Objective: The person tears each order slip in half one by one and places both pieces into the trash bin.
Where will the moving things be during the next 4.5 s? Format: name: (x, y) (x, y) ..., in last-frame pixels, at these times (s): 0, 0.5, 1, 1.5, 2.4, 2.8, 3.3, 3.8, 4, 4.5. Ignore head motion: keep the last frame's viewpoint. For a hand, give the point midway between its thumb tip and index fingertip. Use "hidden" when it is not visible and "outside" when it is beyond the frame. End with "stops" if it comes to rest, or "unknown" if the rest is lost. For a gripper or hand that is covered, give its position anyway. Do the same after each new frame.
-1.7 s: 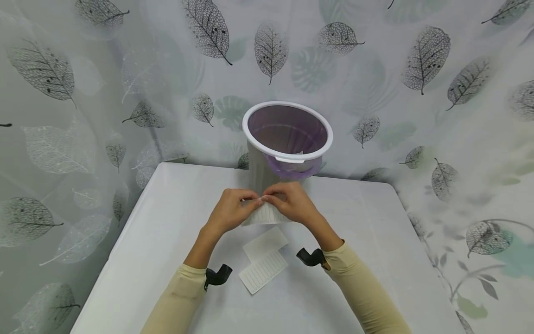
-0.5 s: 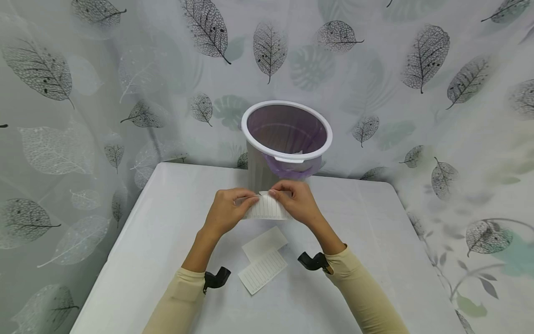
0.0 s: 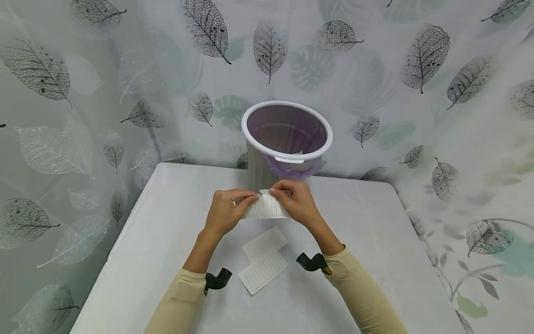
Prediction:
white printed order slip: (265, 206) (266, 205) (267, 204) (269, 204) (276, 201) (278, 201) (283, 201) (291, 174) (294, 157) (297, 137)
left hand: (260, 198) (260, 197) (260, 195) (260, 196) (259, 196) (258, 196) (256, 191) (261, 158) (263, 143) (272, 124)
right hand: (272, 192) (273, 191) (275, 190) (275, 190) (282, 191) (283, 191) (287, 189) (296, 159) (300, 143) (303, 123)

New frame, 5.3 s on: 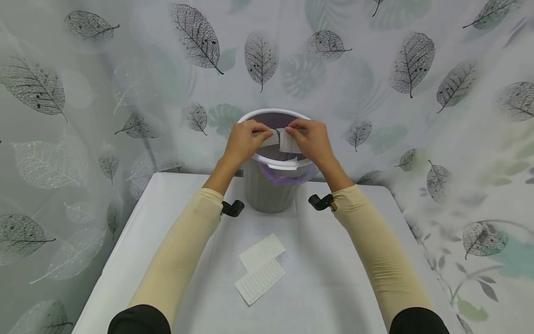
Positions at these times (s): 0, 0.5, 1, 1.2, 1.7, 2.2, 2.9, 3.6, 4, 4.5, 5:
white paper order slip: (262, 252) (262, 252) (262, 252) (262, 252) (262, 252) (262, 252) (256, 251) (257, 250) (257, 247) (257, 241) (259, 239)
left hand: (274, 132) (271, 136) (262, 149) (256, 161) (251, 203) (253, 239) (254, 254) (252, 254) (251, 240) (256, 228) (260, 226)
right hand: (288, 129) (286, 135) (285, 150) (282, 166) (269, 208) (263, 239) (266, 249) (265, 246) (263, 236) (261, 229) (262, 225)

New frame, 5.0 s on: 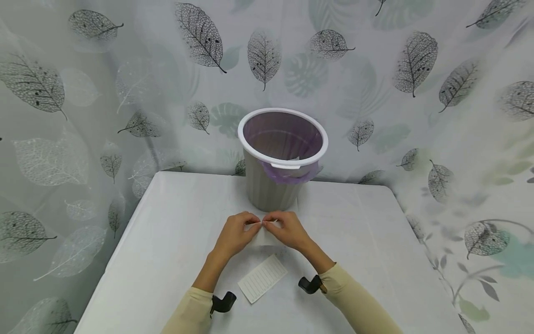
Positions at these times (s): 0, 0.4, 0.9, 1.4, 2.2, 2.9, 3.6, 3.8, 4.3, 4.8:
white paper order slip: (263, 238) (265, 238) (266, 236) (265, 233) (264, 230) stops
left hand: (262, 225) (265, 224) (264, 223) (262, 221) (260, 219) stops
right hand: (265, 224) (266, 223) (267, 221) (269, 219) (272, 216) (272, 214) (271, 211) (271, 211) (272, 211) (270, 216)

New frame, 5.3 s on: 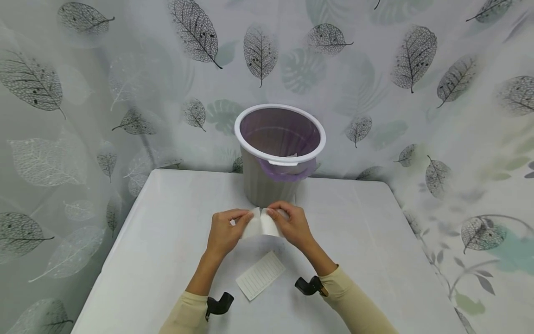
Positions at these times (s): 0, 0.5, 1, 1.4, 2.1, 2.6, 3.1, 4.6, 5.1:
white paper order slip: (263, 225) (262, 222) (262, 221) (266, 220) (268, 219) (275, 215) (286, 187) hidden hidden
left hand: (254, 215) (254, 212) (253, 211) (253, 211) (252, 209) (246, 205) (246, 175) (270, 145) (254, 193)
right hand: (271, 212) (270, 210) (270, 208) (270, 207) (272, 207) (279, 202) (294, 171) (297, 137) (290, 175)

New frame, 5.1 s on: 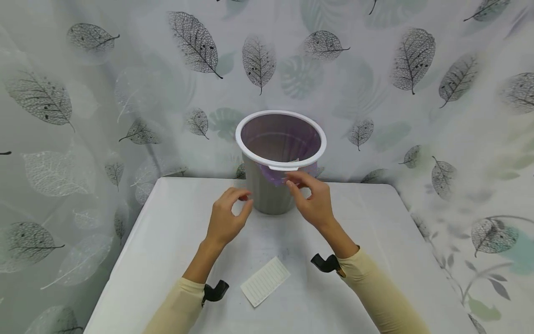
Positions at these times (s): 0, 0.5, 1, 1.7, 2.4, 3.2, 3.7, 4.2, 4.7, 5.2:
white printed order slip: (265, 282) (265, 282) (265, 282) (263, 282) (260, 274) (258, 252) (259, 251) (261, 249) (264, 250) (261, 243)
left hand: (254, 198) (253, 234) (254, 261) (255, 279) (257, 268) (255, 245) (259, 242) (261, 240) (261, 239) (256, 236)
right hand: (289, 180) (274, 219) (269, 248) (273, 270) (267, 265) (263, 241) (261, 238) (261, 236) (263, 235) (268, 230)

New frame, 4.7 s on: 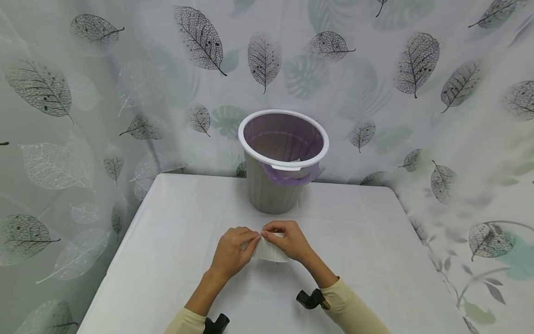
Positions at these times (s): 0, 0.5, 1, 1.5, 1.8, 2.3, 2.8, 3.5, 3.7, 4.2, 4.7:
white printed order slip: (266, 250) (264, 243) (264, 242) (266, 242) (268, 243) (269, 242) (267, 240) stops
right hand: (264, 234) (269, 229) (270, 229) (273, 230) (275, 231) (276, 230) (275, 227) stops

